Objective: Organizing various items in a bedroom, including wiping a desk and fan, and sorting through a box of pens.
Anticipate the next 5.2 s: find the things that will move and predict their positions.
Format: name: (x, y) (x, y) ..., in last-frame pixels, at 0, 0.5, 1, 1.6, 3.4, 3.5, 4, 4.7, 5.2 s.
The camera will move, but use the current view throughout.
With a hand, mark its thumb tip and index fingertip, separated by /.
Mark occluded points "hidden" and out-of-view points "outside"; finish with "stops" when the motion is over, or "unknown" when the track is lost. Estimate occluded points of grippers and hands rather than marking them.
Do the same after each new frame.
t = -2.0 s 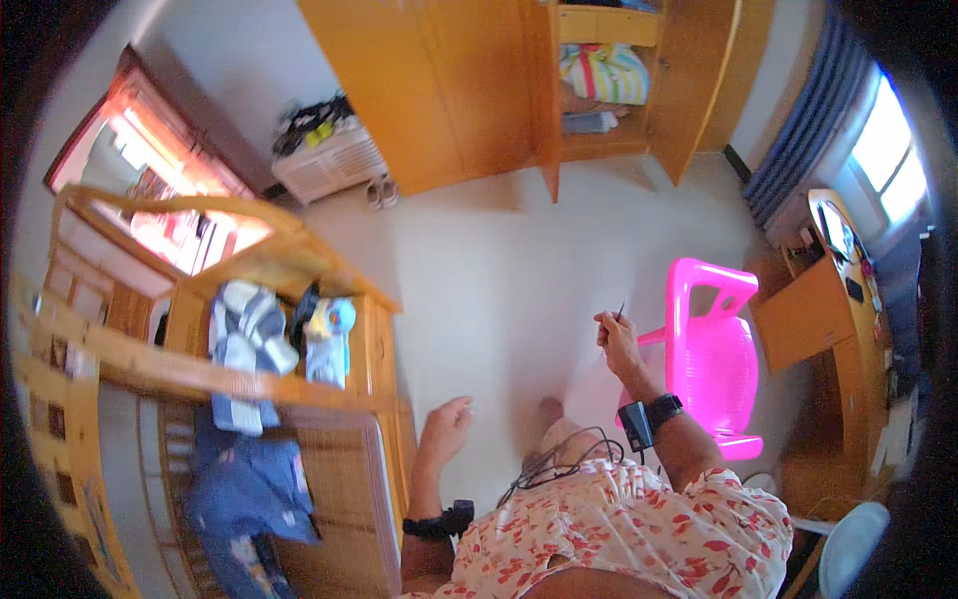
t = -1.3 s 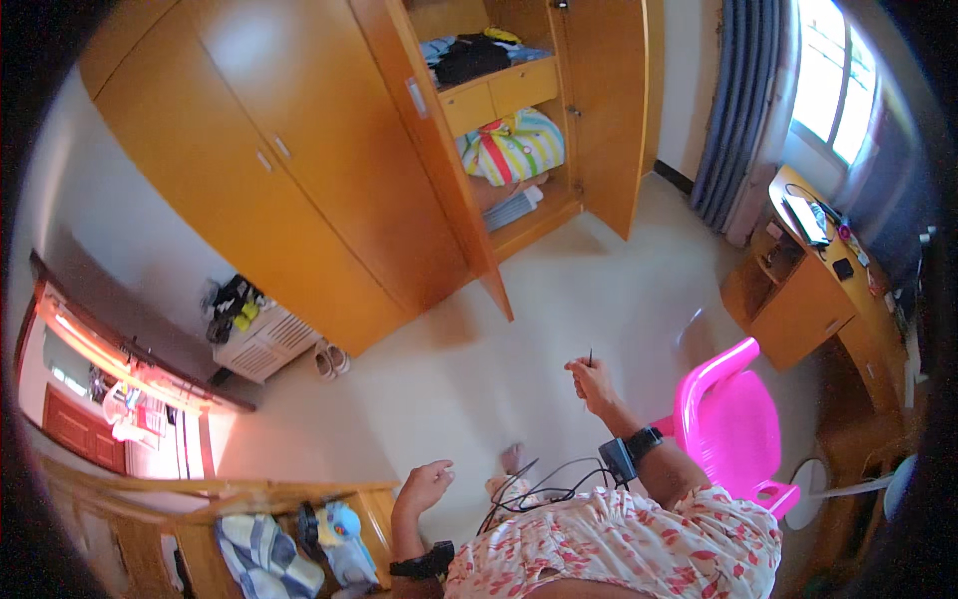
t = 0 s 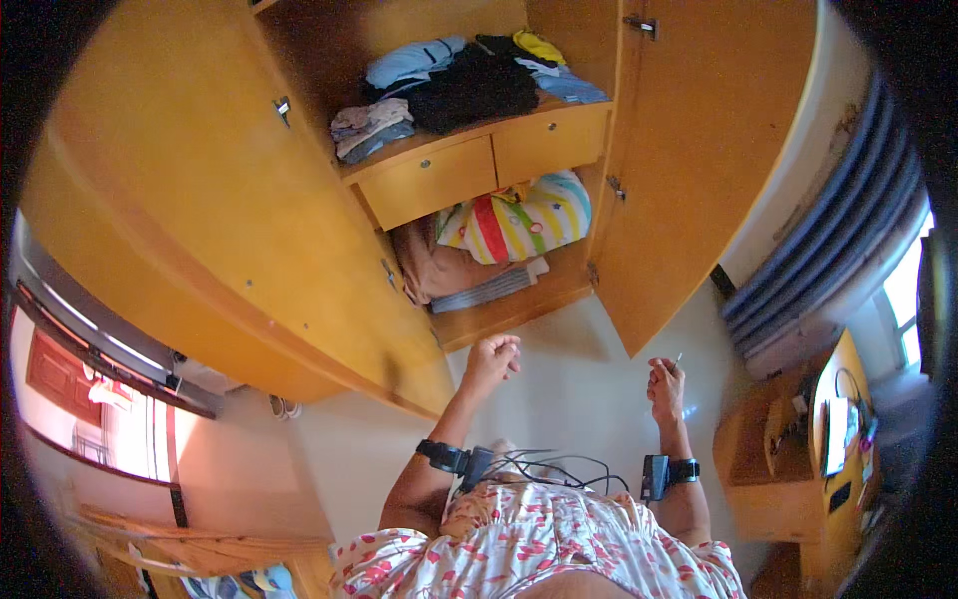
wooden wardrobe drawer: (549, 144) (549, 144) (549, 144) (558, 127) (603, 211) (604, 212) (605, 216) (600, 208) (593, 197)
thin pen-like stick: (677, 361) (642, 276) hidden hidden hidden hidden hidden hidden hidden
left hand: (512, 343)/(518, 339) (469, 257)/(467, 255) (457, 218)/(460, 215) (446, 231)/(443, 229) (527, 200)/(530, 206) (532, 200)/(535, 206) (537, 193)/(540, 197) (539, 141)/(544, 142) (526, 167)/(505, 170)
right hand: (657, 356)/(652, 361) (624, 275)/(621, 280) (590, 223)/(590, 218) (556, 197)/(553, 193) (649, 292)/(644, 287) (653, 290)/(648, 286) (662, 294)/(657, 292) (651, 287)/(645, 286) (646, 274)/(640, 273)

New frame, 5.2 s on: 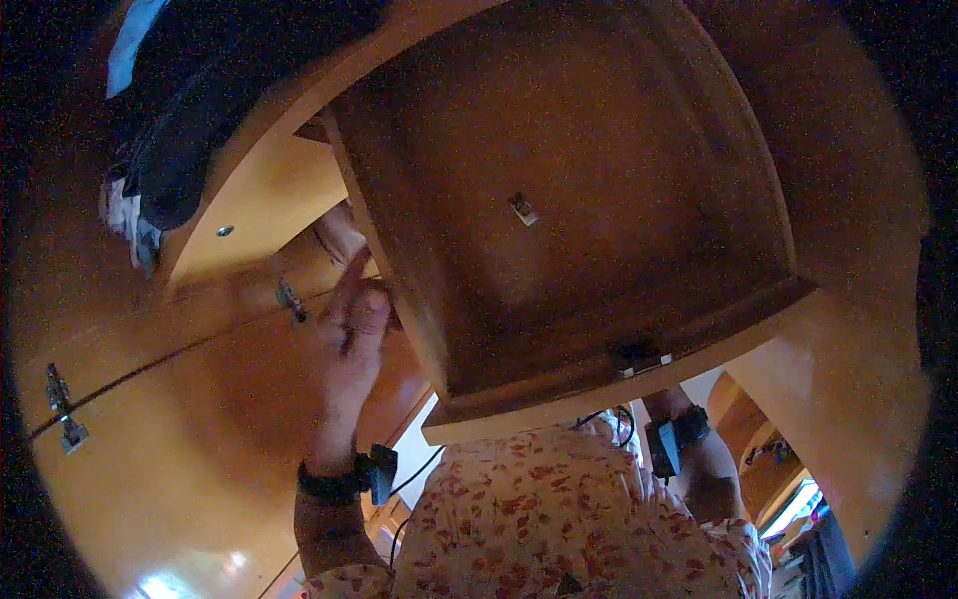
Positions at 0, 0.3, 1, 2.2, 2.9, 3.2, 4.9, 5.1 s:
wooden wardrobe door: (195, 464) (195, 464) (195, 464) (195, 464) (195, 464) (195, 464) (118, 464) (111, 509)
wooden wardrobe drawer: (569, 232) (578, 228) (611, 234) (609, 315) (594, 187) (581, 117) (553, 280) (553, 280)
thin pen-like stick: hidden hidden hidden (651, 298) (643, 142) (609, 72) hidden hidden
left hand: (378, 289)/(355, 250) (439, 317)/(412, 270) (457, 295)/(434, 241) (360, 520)/(351, 512) (341, 550)/(331, 546) (308, 580)/(288, 575) (265, 514)/(258, 508) (284, 554)/(290, 543)
right hand: (638, 328)/(632, 313) (635, 321)/(629, 306) (606, 330)/(601, 316) (611, 298)/(629, 292) (598, 159)/(609, 127) (557, 76)/(581, 54) (689, 239)/(687, 234) (779, 370)/(776, 369)

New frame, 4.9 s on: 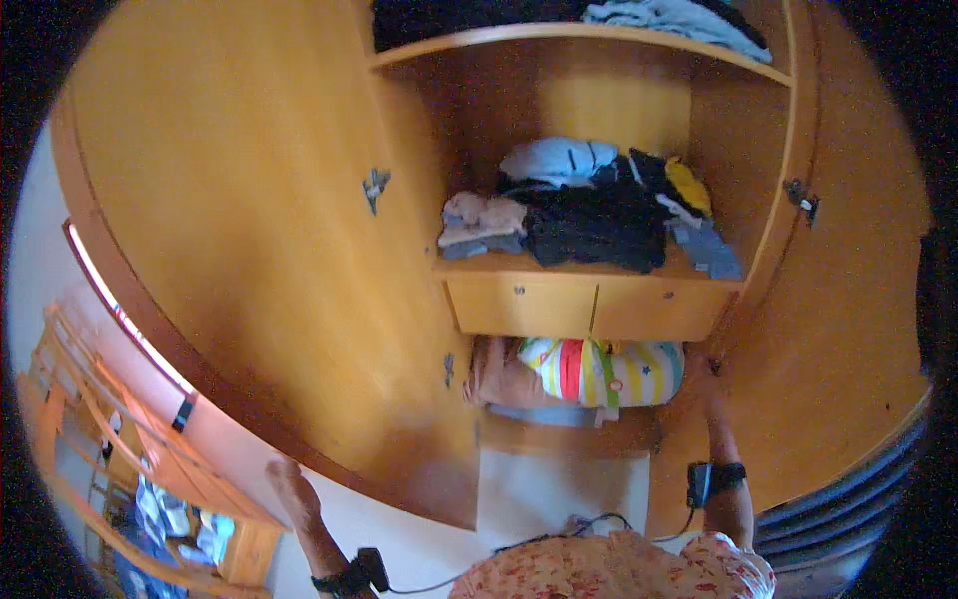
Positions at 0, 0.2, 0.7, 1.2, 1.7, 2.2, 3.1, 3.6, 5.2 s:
wooden wardrobe door: (262, 270) (296, 242) (456, 158) (430, 175) (434, 193) (441, 219) (799, 329) stops
wooden wardrobe door: (823, 329) (823, 329) (823, 329) (840, 321) (831, 350) (727, 280) (709, 271) (837, 345) (837, 345)
thin pen-like stick: hidden hidden (827, 532) (858, 465) (833, 469) (645, 318) hidden hidden outside
left hand: (285, 462)/(276, 456) (378, 447)/(384, 451) (566, 288)/(558, 297) (560, 254)/(552, 262) (558, 245)/(554, 249) (571, 248)/(558, 248) (539, 407)/(525, 410) (440, 546)/(434, 544) outside
right hand: (695, 351)/(695, 350) (745, 388)/(744, 390) (842, 484)/(844, 479) (859, 448)/(843, 453) (811, 456)/(812, 448) (638, 316)/(653, 321) (613, 247)/(620, 243) (516, 443)/(512, 440) outside

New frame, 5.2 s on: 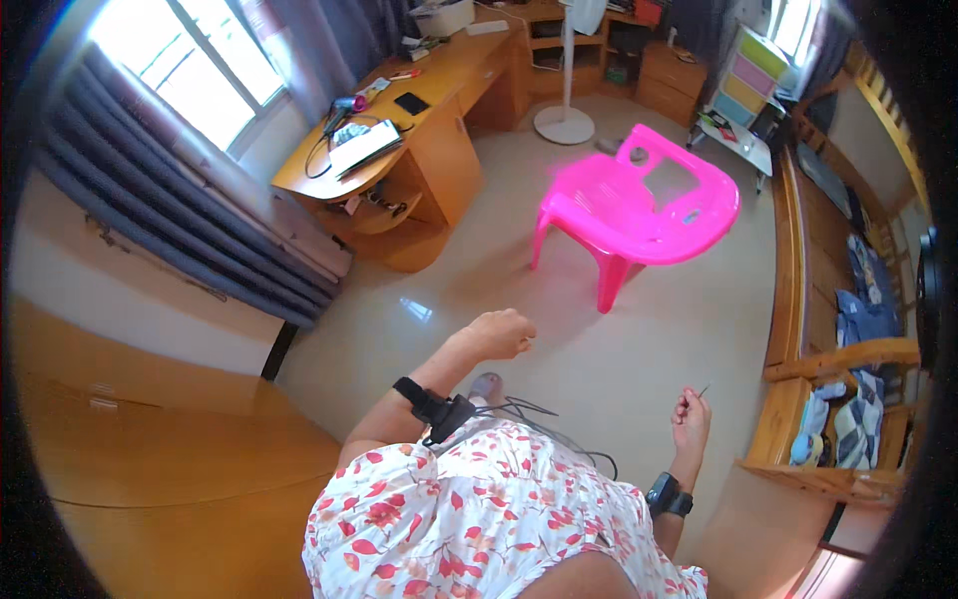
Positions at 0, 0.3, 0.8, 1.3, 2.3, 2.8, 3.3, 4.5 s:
thin pen-like stick: (699, 395) (652, 341) (580, 227) (531, 126) (504, 83) (471, 62) (516, 55) (515, 29)
pale green cleaning cloth: (349, 133) (349, 133) (349, 133) (349, 133) (356, 150) (371, 78) (436, 80) (453, 70)
left hand: (525, 342)/(526, 337) (459, 290)/(461, 290) (401, 227)/(404, 230) (361, 174)/(363, 175) (349, 153)/(346, 158) (364, 87)/(359, 84) (442, 88)/(429, 82) (470, 83)/(464, 77)
right hand: (690, 388)/(688, 387) (641, 331)/(639, 330) (568, 228)/(567, 229) (524, 130)/(521, 134) (500, 88)/(501, 90) (470, 66)/(471, 69) (512, 58)/(512, 60) (512, 35)/(516, 25)

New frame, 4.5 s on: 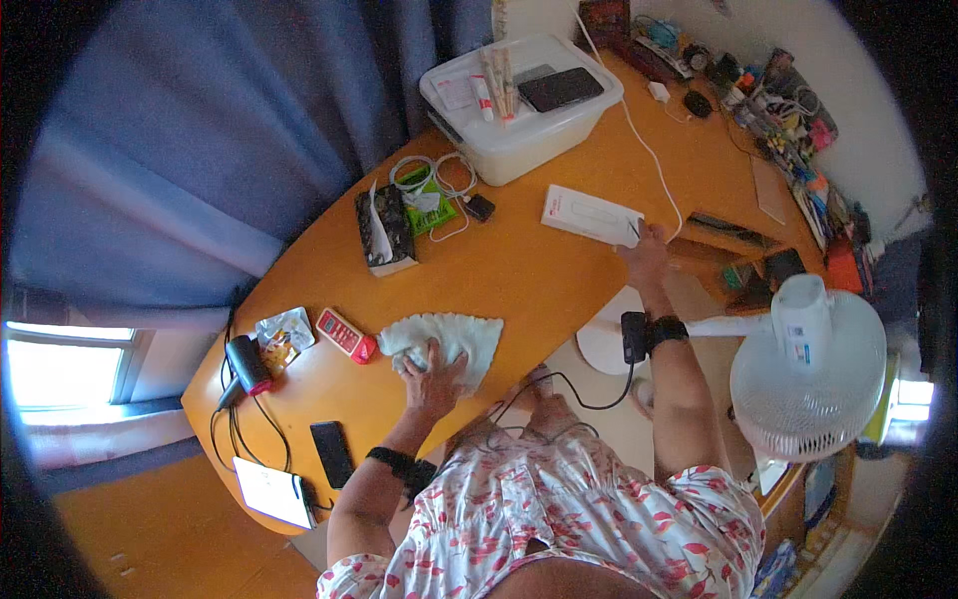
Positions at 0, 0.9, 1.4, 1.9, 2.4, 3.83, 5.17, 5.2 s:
pale green cleaning cloth: (445, 346) (522, 268) stops
flat white product box: (591, 217) (593, 222) (520, 343) (456, 456) (466, 496) (507, 421) hidden hidden
wooden desk drawer: hidden hidden hidden hidden (514, 346) (535, 389) (511, 371) (511, 371)
left hand: (463, 383)/(462, 352) (512, 306)/(503, 277) (453, 359)/(460, 348) (409, 485)/(418, 473) (423, 520)/(430, 508) (483, 448)/(485, 442) (440, 485)/(445, 484) (441, 485)/(446, 485)
right hand: (620, 247)/(642, 219) (610, 262)/(629, 232) (570, 348)/(574, 310) (547, 362)/(547, 358) (507, 355)/(507, 355) (568, 414)/(566, 410) (518, 362)/(515, 365) (520, 360)/(517, 363)

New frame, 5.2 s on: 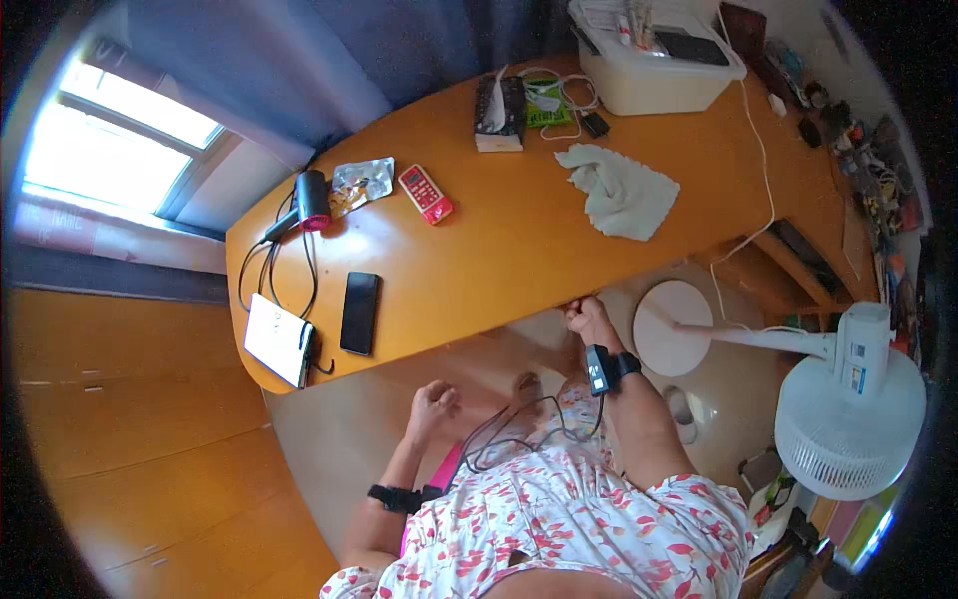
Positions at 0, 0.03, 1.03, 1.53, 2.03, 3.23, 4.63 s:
thin pen-like stick: hidden hidden (519, 216) (481, 236) hidden hidden hidden
white storage box lid with items on top: (659, 39) (659, 39) (659, 39) (659, 39) (655, 59) (658, 55) (501, 188)
left hand: (454, 385)/(458, 389) (454, 386)/(458, 390) (524, 259)/(524, 267) (496, 255)/(485, 259) (574, 73)/(572, 88) (593, 68)/(572, 66) (411, 223)/(388, 216)
right hand: (582, 295)/(578, 298) (584, 294)/(580, 297) (522, 219)/(509, 217) (750, 81)/(748, 85) (725, 70)/(727, 76) (724, 67)/(736, 76) (664, 134)/(650, 116)

